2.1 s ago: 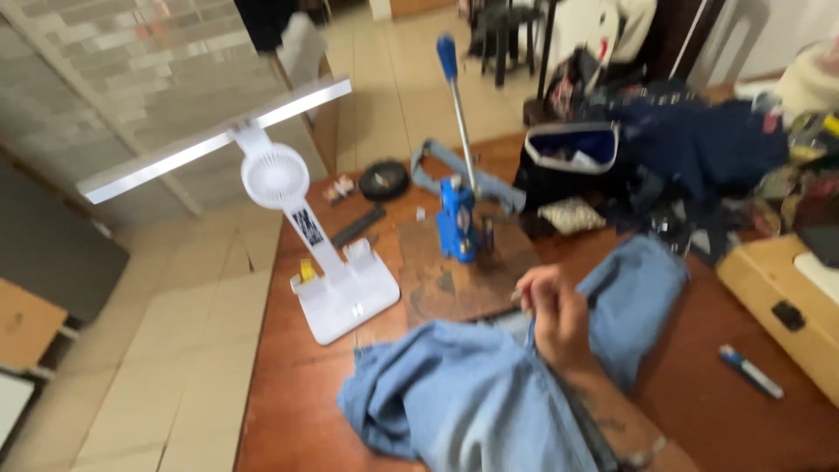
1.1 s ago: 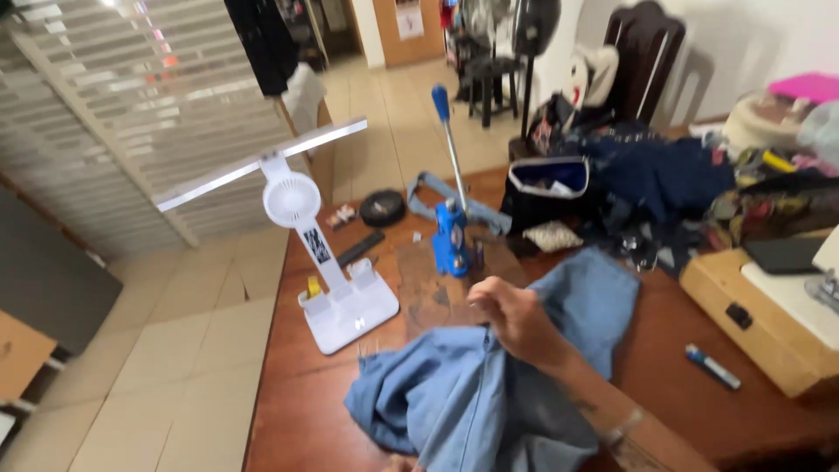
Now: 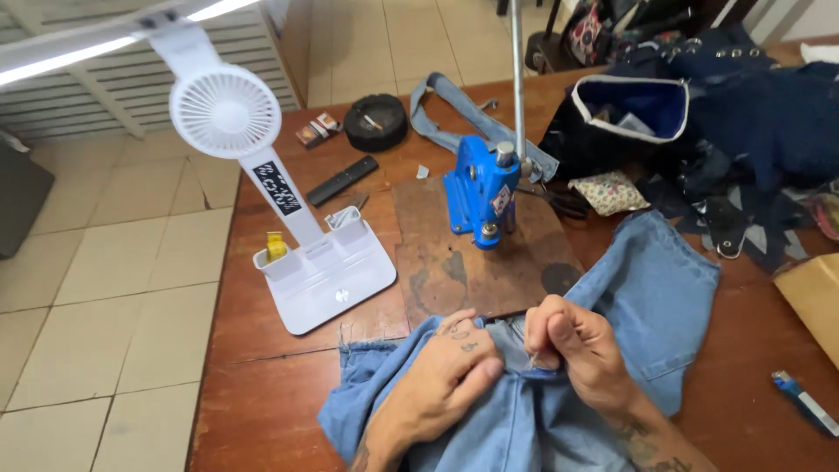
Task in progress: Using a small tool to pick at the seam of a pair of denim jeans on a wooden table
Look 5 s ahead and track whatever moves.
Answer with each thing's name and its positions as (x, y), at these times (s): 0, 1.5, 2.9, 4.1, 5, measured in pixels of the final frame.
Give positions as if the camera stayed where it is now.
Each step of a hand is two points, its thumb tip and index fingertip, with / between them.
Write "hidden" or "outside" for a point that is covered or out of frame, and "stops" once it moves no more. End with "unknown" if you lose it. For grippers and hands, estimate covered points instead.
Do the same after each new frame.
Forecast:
light blue denim jeans: (544, 393) (531, 409) (528, 403) stops
small red-handled seam ripper: (536, 354) (513, 367) (512, 365) stops
left hand: (500, 366)/(488, 382) (493, 405)/(485, 397) (485, 400)/(474, 394) stops
right hand: (555, 324)/(537, 348) (507, 338)/(508, 369) (512, 332)/(508, 366) (508, 326)/(503, 362) (508, 323)/(504, 360)

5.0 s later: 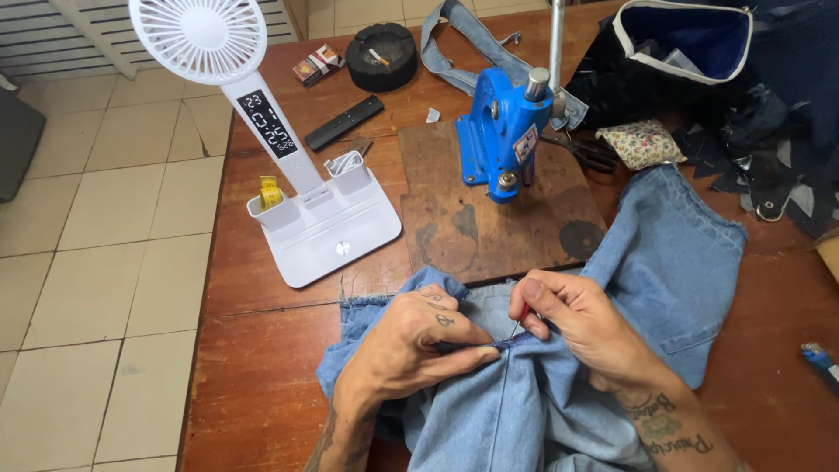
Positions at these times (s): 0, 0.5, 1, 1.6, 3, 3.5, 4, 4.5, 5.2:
light blue denim jeans: (540, 364) (539, 379) (539, 364) (539, 363) (572, 362) (538, 403) (544, 381) (553, 366) (555, 378)
small red-handled seam ripper: (520, 319) (521, 349) (524, 306) (527, 310) (795, 228) (660, 272) (529, 314) (548, 316) (552, 336)
left hand: (499, 358)/(487, 357) (500, 368)/(495, 366) (489, 341)/(486, 345) (488, 341)/(481, 345) (508, 351)/(464, 356) (511, 336)/(489, 347) (531, 346)/(489, 364) (532, 343)/(508, 366) (520, 352)/(489, 369)
right hand: (524, 280)/(516, 319) (525, 316)/(519, 351) (537, 276)/(517, 307) (532, 278)/(517, 313) (835, 212)/(792, 221) (513, 309)/(496, 298) (540, 307)/(517, 307) (570, 289)/(543, 307) (567, 306)/(553, 335)

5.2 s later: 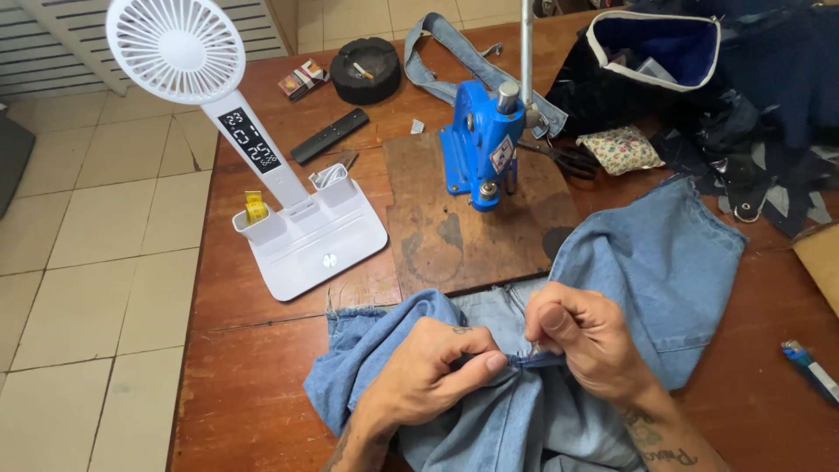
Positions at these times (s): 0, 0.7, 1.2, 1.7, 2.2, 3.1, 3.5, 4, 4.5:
light blue denim jeans: (537, 383) (520, 358) (507, 337) (502, 342) (506, 344) (509, 340) (510, 345) (510, 338) (522, 328)
small red-handled seam ripper: (535, 341) (489, 292) (476, 287) (473, 291) (473, 303) (472, 294) (466, 308) (483, 279) (484, 282)
left hand: (502, 358)/(474, 376) (464, 313)/(438, 337) (454, 301)/(438, 322) (451, 311)/(437, 330) (451, 308)/(436, 328) (442, 305)/(430, 325) (441, 286)/(434, 308) (451, 288)/(455, 277) (472, 303)/(443, 332)
right hand: (547, 310)/(536, 340) (497, 260)/(487, 289) (479, 260)/(474, 289) (471, 256)/(465, 289) (464, 268)/(467, 305) (472, 254)/(466, 288) (464, 275)/(466, 311) (503, 240)/(481, 266) (490, 238)/(490, 244)

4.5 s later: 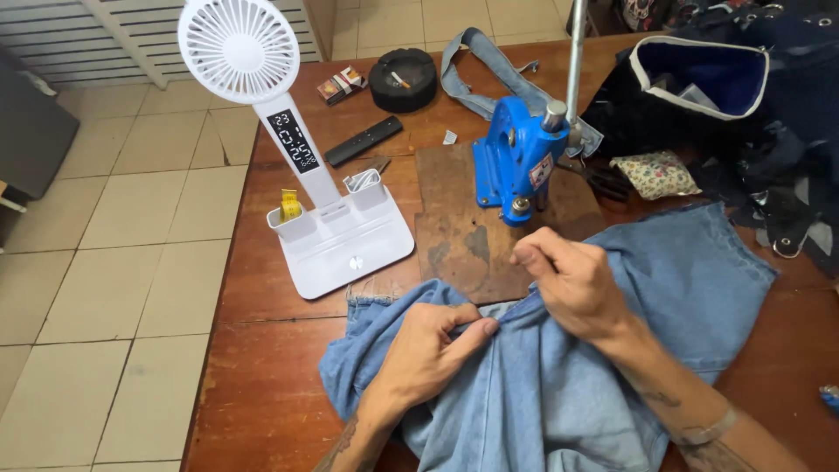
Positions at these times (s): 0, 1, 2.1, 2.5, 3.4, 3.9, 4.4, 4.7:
small red-handled seam ripper: (506, 301) (509, 308) (502, 309) (506, 306) (500, 296) (497, 300) (500, 288) (526, 294)
left hand: (494, 322)/(463, 349) (481, 325)/(475, 343) (477, 320)/(472, 340) (476, 319)/(471, 339) (452, 297)/(450, 323) (453, 296)/(453, 322) (438, 290)/(442, 314) (506, 341)/(505, 324)
right hand: (517, 257)/(516, 263) (517, 275)/(508, 305) (500, 283)/(497, 314) (501, 279)/(498, 309) (503, 274)/(492, 299) (500, 276)/(491, 303) (508, 276)/(488, 287) (528, 281)/(503, 284)

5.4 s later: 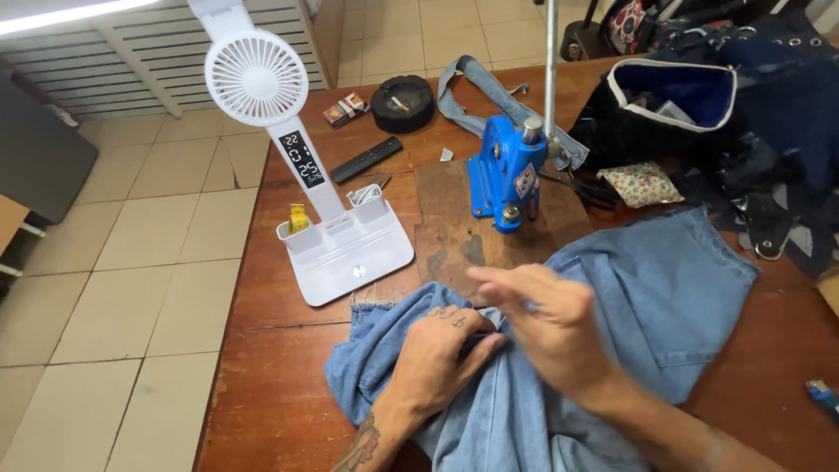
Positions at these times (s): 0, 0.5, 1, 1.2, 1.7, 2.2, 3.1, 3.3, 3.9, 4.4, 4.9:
light blue denim jeans: (527, 378) (525, 356) (526, 362) (537, 360) (539, 361) (539, 368) (538, 381) (518, 389) (564, 425) (562, 407) (524, 377)
small red-handled seam ripper: (511, 294) (509, 296) (532, 326) (533, 322) (528, 320) (513, 339) hidden hidden hidden (732, 283) (506, 283)
left hand: (501, 338)/(489, 334) (487, 334)/(481, 334) (480, 324)/(476, 331) (480, 318)/(485, 317) (487, 323)/(478, 320) (486, 322)/(470, 323) (507, 336)/(494, 361) (519, 354)/(485, 376) (481, 421)/(454, 426) (507, 381)/(472, 390) (497, 333)/(485, 347)
right hand: (492, 292)/(478, 269) (516, 282)/(494, 297) (547, 297)/(528, 325) (541, 298)/(524, 321) (535, 291)/(521, 319) (512, 316)/(507, 348) (560, 346)/(530, 363) (560, 407)/(531, 415) (745, 467)/outside (747, 287)/(702, 274) (524, 270)/(500, 278)

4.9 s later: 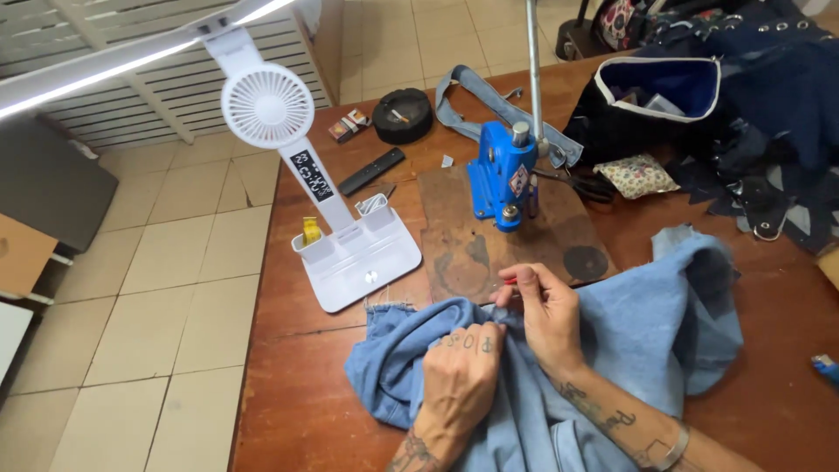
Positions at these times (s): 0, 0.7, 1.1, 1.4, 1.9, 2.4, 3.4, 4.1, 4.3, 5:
light blue denim jeans: (531, 370) (536, 352) (534, 357) (533, 356) (533, 361) (531, 357) (533, 362) (529, 353) (545, 370) (548, 390)
small red-handled seam ripper: (509, 282) (524, 301) (519, 310) (518, 312) (510, 322) (516, 305) (516, 317) (560, 307) (574, 309) (515, 296)
left hand: (502, 330)/(492, 344) (495, 323)/(496, 337) (488, 320)/(487, 341) (487, 319)/(487, 340) (485, 317)/(488, 336) (472, 307)/(471, 331) (457, 300)/(462, 323) (484, 328)/(493, 316) (542, 342)/(518, 341) (540, 361)/(528, 366)
right hand: (524, 269)/(503, 278) (534, 279)/(521, 303) (525, 283)/(518, 311) (519, 283)/(515, 313) (506, 302)/(506, 329) (518, 280)/(509, 307) (518, 291)/(509, 318) (577, 300)/(556, 307) (594, 305)/(574, 304) (538, 287)/(518, 292)

